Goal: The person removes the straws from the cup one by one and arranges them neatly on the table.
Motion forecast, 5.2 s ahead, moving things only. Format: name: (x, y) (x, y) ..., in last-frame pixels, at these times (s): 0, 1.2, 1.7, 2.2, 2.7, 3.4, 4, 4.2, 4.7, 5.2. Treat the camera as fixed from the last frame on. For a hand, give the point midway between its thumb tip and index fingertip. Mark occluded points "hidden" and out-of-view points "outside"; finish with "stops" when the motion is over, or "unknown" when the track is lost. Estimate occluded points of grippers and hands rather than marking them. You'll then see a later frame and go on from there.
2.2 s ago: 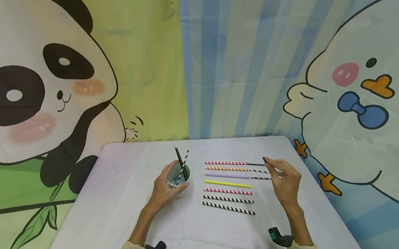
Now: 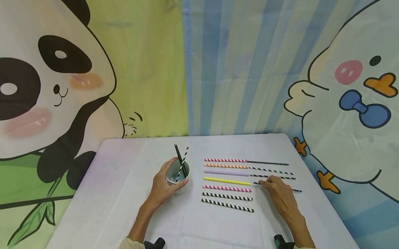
right hand: (262, 185) (261, 185) (260, 185) (260, 185) (256, 178) (222, 159) (195, 156) (190, 155) (184, 154) (185, 152)

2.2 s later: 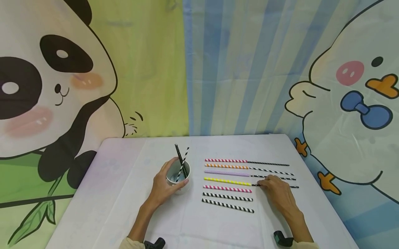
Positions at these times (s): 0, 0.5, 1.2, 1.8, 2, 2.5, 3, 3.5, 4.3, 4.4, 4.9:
black and white striped straw: (183, 164) (183, 164) (183, 164) (183, 164) (183, 164) (183, 164) (183, 163) (186, 159) (201, 152) (205, 152) (217, 151)
right hand: (260, 185) (256, 178) (222, 160) (196, 156) (191, 155) (185, 154) (186, 152) (191, 145) (210, 138) (213, 137) (226, 137)

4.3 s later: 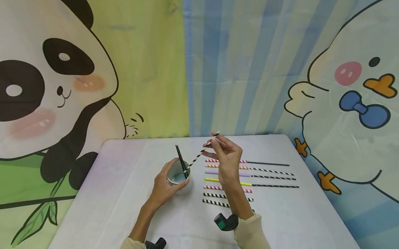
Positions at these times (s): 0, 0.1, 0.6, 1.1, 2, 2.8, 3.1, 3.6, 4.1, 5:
black and white striped straw: (201, 152) (206, 152) (217, 151) (227, 153) (247, 161) (263, 169) (266, 171) (275, 175) (280, 183) (279, 193)
right hand: (210, 138) (213, 138) (226, 137) (237, 140) (256, 149) (268, 157) (267, 160) (265, 167) (264, 180) (262, 191)

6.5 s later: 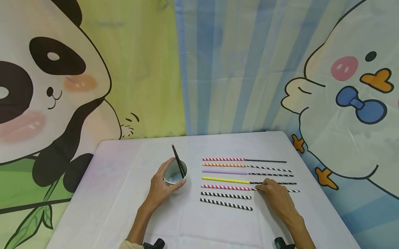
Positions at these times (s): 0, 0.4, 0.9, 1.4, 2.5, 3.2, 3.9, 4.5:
black straw with small white pattern: (179, 160) (179, 160) (179, 160) (179, 160) (179, 160) (179, 160) (180, 158) (190, 145)
right hand: (258, 190) (258, 191) (257, 188) (236, 167) (183, 155) (174, 155) (177, 151) (191, 139)

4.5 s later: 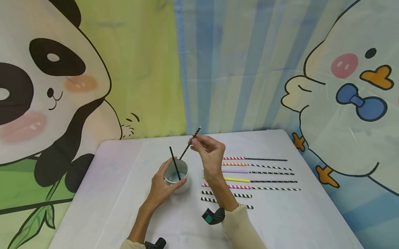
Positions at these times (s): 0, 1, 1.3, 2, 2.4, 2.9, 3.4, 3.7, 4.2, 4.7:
black straw with small white pattern: (190, 144) (229, 147) (238, 150) (256, 159) (262, 167) (268, 176) (273, 183) (275, 187) (278, 192) (279, 197)
right hand: (191, 138) (230, 142) (240, 146) (257, 156) (261, 163) (262, 172) (264, 181) (265, 187) (267, 193) (269, 198)

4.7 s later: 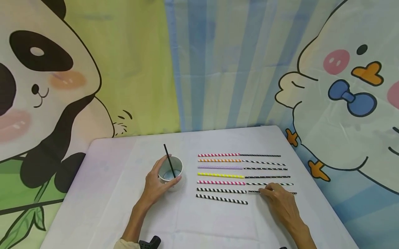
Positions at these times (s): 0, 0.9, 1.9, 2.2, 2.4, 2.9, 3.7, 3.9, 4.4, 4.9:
plain black straw: (170, 160) (170, 160) (170, 160) (170, 160) (170, 160) (170, 160) (170, 160) (170, 160) (169, 160) (174, 147)
right hand: (263, 193) (261, 194) (258, 190) (244, 179) (232, 172) (200, 155) (167, 152) (164, 152) (164, 149) (175, 137)

